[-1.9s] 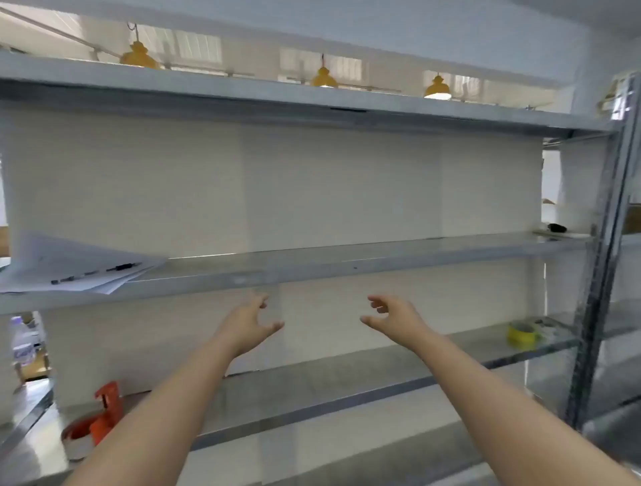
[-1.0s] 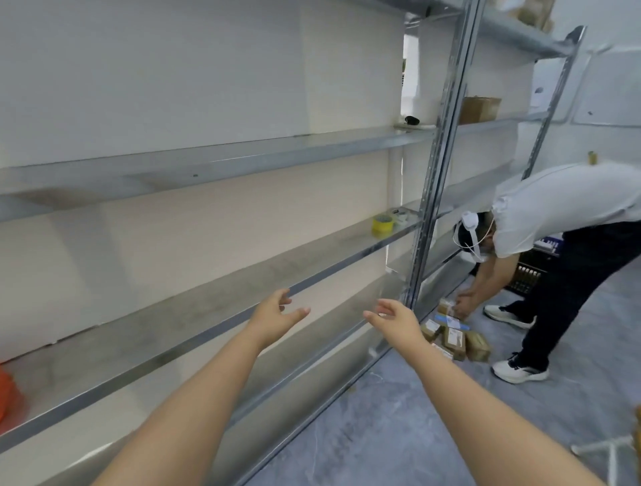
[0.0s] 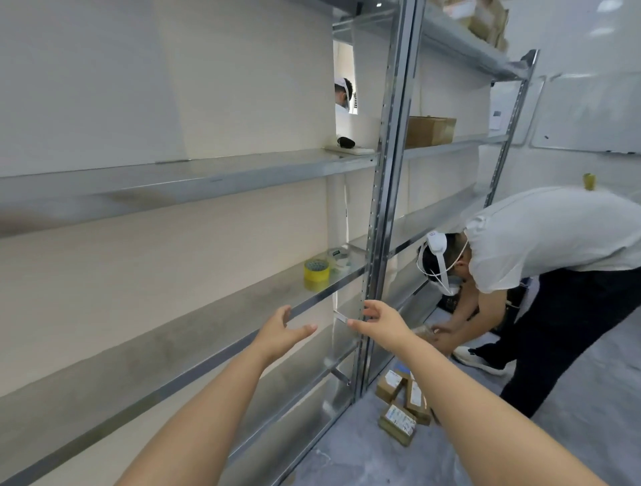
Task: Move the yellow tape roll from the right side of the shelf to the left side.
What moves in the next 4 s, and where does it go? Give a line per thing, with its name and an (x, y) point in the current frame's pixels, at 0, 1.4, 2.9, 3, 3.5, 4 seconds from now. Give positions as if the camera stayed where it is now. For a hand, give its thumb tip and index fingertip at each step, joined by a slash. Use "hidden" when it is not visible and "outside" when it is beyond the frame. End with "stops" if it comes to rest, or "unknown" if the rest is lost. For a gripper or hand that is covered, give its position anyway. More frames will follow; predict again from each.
yellow tape roll: (317, 272) (317, 265) (122, 322) (70, 345) outside outside
left hand: (316, 324)/(289, 305) (323, 276)/(306, 269) (132, 334)/(83, 335) (85, 357)/(23, 359) outside outside
right hand: (346, 321)/(361, 301) (319, 273)/(318, 264) (126, 345)/(110, 316) (75, 371)/(60, 337) outside outside

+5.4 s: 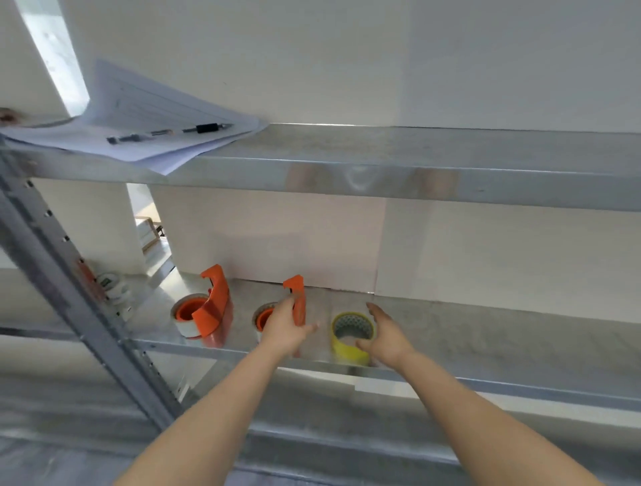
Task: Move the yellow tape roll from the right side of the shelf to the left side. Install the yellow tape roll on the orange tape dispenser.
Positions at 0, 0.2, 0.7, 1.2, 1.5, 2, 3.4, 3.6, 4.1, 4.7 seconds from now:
yellow tape roll: (352, 337) (346, 332) (346, 332) (346, 332) (346, 332) (346, 332) (350, 334) (344, 329) (282, 298) (260, 296)
orange tape dispenser: (290, 306) (290, 306) (285, 310) (284, 289) (289, 278) (290, 293) (290, 303) (274, 307) (276, 283) (269, 277)
whitish used-up tape roll: (264, 320) (264, 320) (270, 323) (261, 304) (262, 293) (268, 303) (398, 346) stops
left hand: (318, 322)/(298, 293) (281, 320)/(259, 287) (269, 326)/(266, 329) (261, 302)/(264, 302) (265, 292)/(272, 286) (265, 278)/(284, 282) (254, 285)/(277, 292) (243, 285)/(258, 293) (277, 285)/(272, 283) (277, 306)/(258, 284)
right hand: (352, 341)/(368, 302) (320, 341)/(334, 299) (275, 333)/(280, 309) (302, 311)/(298, 306) (298, 311)/(304, 294) (280, 321)/(284, 318) (341, 358)/(342, 336) (348, 332)/(348, 328) (286, 310)/(284, 307) (276, 266)/(268, 273)

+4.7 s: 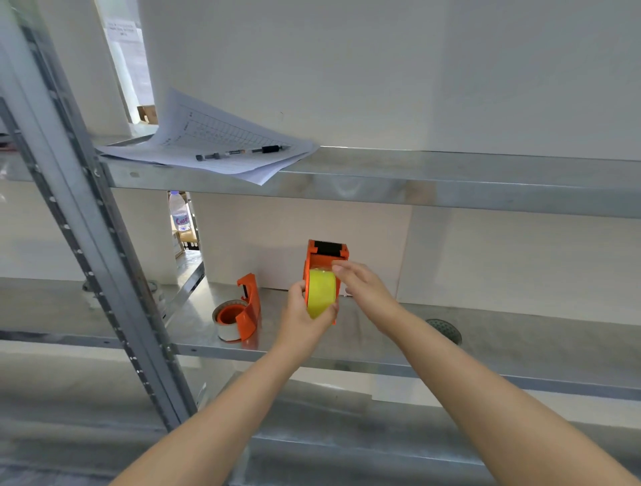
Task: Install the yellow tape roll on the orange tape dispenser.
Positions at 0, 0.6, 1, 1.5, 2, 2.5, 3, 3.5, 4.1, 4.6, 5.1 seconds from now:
yellow tape roll: (322, 293) (318, 299) (321, 301) (324, 312) (322, 294) (321, 302) (320, 304) (319, 302) (321, 314) (312, 325) (318, 329)
orange tape dispenser: (324, 278) (324, 290) (331, 302) (339, 321) (337, 299) (344, 301) (348, 301) (336, 288) (328, 301) (318, 315) (323, 318)
left hand: (337, 301)/(318, 282) (333, 313)/(318, 296) (337, 317)/(320, 298) (338, 329)/(324, 310) (341, 306)/(318, 296) (341, 312)/(318, 306) (332, 298)/(314, 298) (309, 284)/(307, 294) (305, 301)/(311, 322) (293, 314)/(301, 332) (304, 305)/(301, 310)
right hand: (335, 266)/(326, 273) (325, 270)/(321, 266) (332, 273)/(329, 278) (363, 252)/(356, 252) (366, 247)/(365, 250) (369, 282)/(370, 282) (355, 277)/(344, 282) (346, 282)/(327, 287) (339, 301)/(328, 304) (333, 315)/(322, 314) (344, 310)/(347, 309)

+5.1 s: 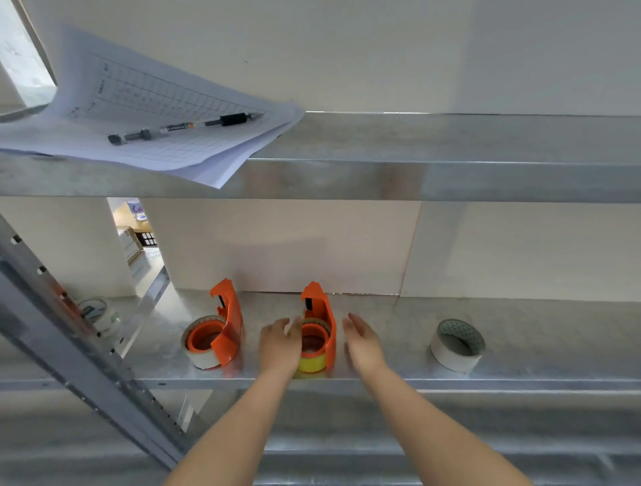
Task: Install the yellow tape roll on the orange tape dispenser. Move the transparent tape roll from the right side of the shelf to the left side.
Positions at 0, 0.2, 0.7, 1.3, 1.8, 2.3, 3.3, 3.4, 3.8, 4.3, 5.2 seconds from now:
whitish used-up tape roll: (458, 345) (458, 345) (464, 346) (467, 342) (613, 382) outside outside outside outside outside outside
left hand: (295, 317)/(291, 320) (326, 292)/(320, 300) (447, 351)/(415, 317) (464, 361)/(454, 332) (606, 406)/(590, 367) outside outside outside outside outside outside
right hand: (344, 320)/(347, 314) (389, 309)/(396, 297) (469, 361)/(489, 337) (463, 357)/(475, 335) (598, 400)/(633, 380) outside outside outside outside outside outside

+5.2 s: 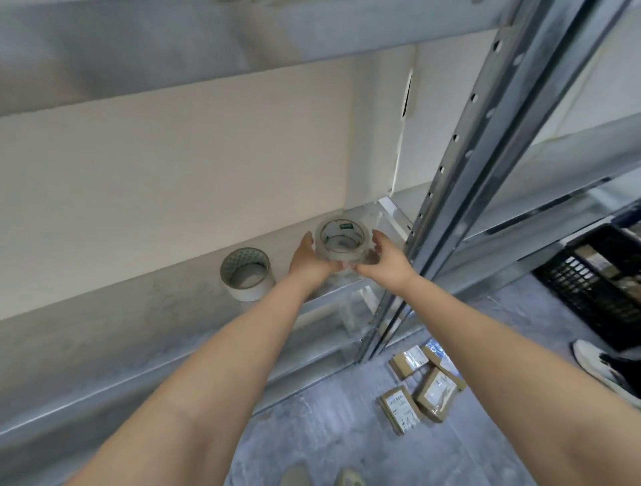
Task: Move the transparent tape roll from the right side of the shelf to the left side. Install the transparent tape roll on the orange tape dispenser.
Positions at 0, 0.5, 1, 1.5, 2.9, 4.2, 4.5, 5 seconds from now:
transparent tape roll: (343, 240) (325, 227) (149, 262) outside outside outside stops
left hand: (352, 263)/(316, 234) (335, 247)/(311, 222) (170, 283)/(132, 264) outside outside outside outside outside
right hand: (348, 263)/(371, 231) (327, 249)/(339, 220) (161, 289)/(164, 250) outside outside outside outside outside

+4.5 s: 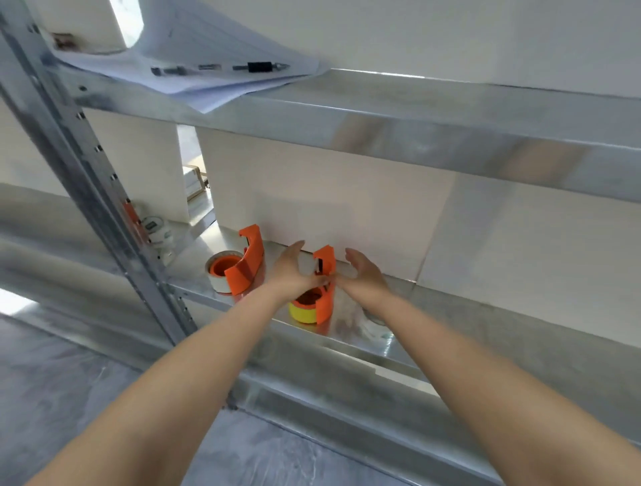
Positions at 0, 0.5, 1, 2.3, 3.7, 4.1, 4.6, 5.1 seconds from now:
transparent tape roll: (375, 323) (375, 323) (375, 323) (375, 323) (375, 323) (375, 323) (387, 299) (343, 234)
orange tape dispenser: (240, 264) (237, 261) (252, 256) (346, 233) (371, 247) (375, 250) (340, 228) (338, 218)
whitish used-up tape roll: (224, 272) (225, 271) (239, 264) (318, 247) (441, 323) (429, 328) (433, 334) (433, 334)
left hand: (330, 277)/(302, 240) (219, 278)/(208, 244) (237, 271)/(235, 248) (311, 238)/(316, 241) (334, 237)/(338, 235) (338, 242)/(343, 241) (301, 221)/(309, 213) (304, 208)/(315, 202)
right hand: (328, 273)/(341, 250) (217, 278)/(236, 249) (238, 265)/(247, 247) (316, 256)/(322, 253) (435, 326)/(439, 332) (417, 335)/(425, 319) (374, 311)/(383, 303) (338, 243)/(349, 238)

